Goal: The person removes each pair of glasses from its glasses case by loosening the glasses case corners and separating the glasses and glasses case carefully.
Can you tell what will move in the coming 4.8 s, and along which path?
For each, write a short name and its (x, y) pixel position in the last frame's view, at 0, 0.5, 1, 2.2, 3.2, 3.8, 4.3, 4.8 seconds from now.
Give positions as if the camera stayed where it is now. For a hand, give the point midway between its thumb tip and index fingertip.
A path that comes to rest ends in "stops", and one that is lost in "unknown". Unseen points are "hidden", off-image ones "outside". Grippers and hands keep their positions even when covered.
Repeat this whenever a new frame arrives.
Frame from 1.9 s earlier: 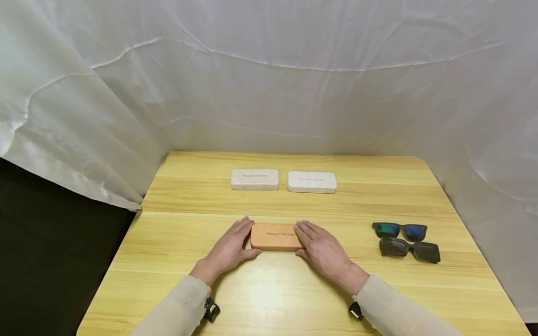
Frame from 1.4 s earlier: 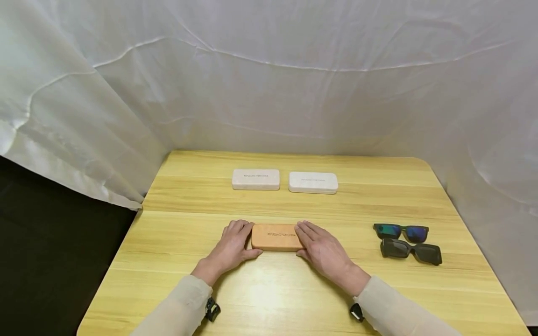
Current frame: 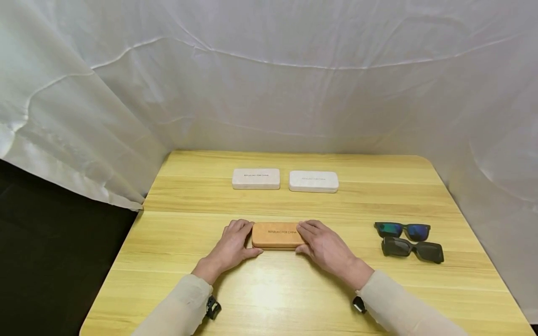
right hand: (298, 238) (298, 235) (298, 233) (300, 216) (304, 234) (286, 231) stops

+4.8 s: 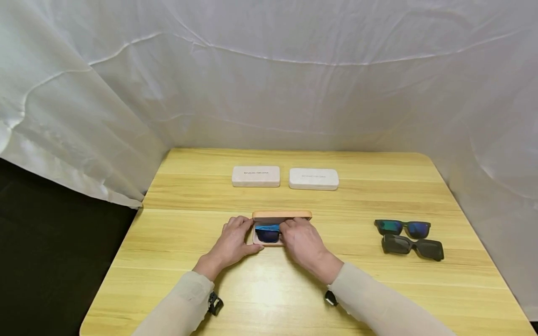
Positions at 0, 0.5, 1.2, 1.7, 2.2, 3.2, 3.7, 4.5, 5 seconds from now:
blue-lens sunglasses with blue arms: (279, 232) (279, 232) (330, 225) (351, 218) stops
right hand: (285, 233) (286, 234) (339, 228) (358, 220) (360, 218) (316, 212) (311, 216) (304, 219) (305, 223)

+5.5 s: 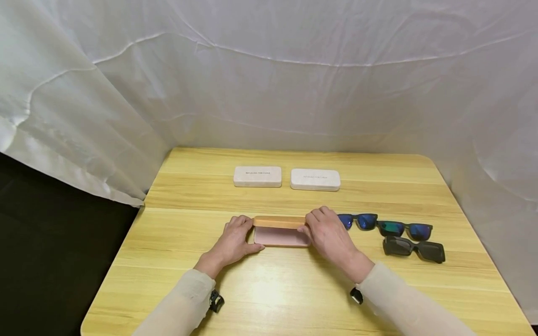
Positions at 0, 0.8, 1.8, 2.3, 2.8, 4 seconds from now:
right hand: (306, 228) (306, 234) (305, 240) (305, 241) (304, 234) unknown

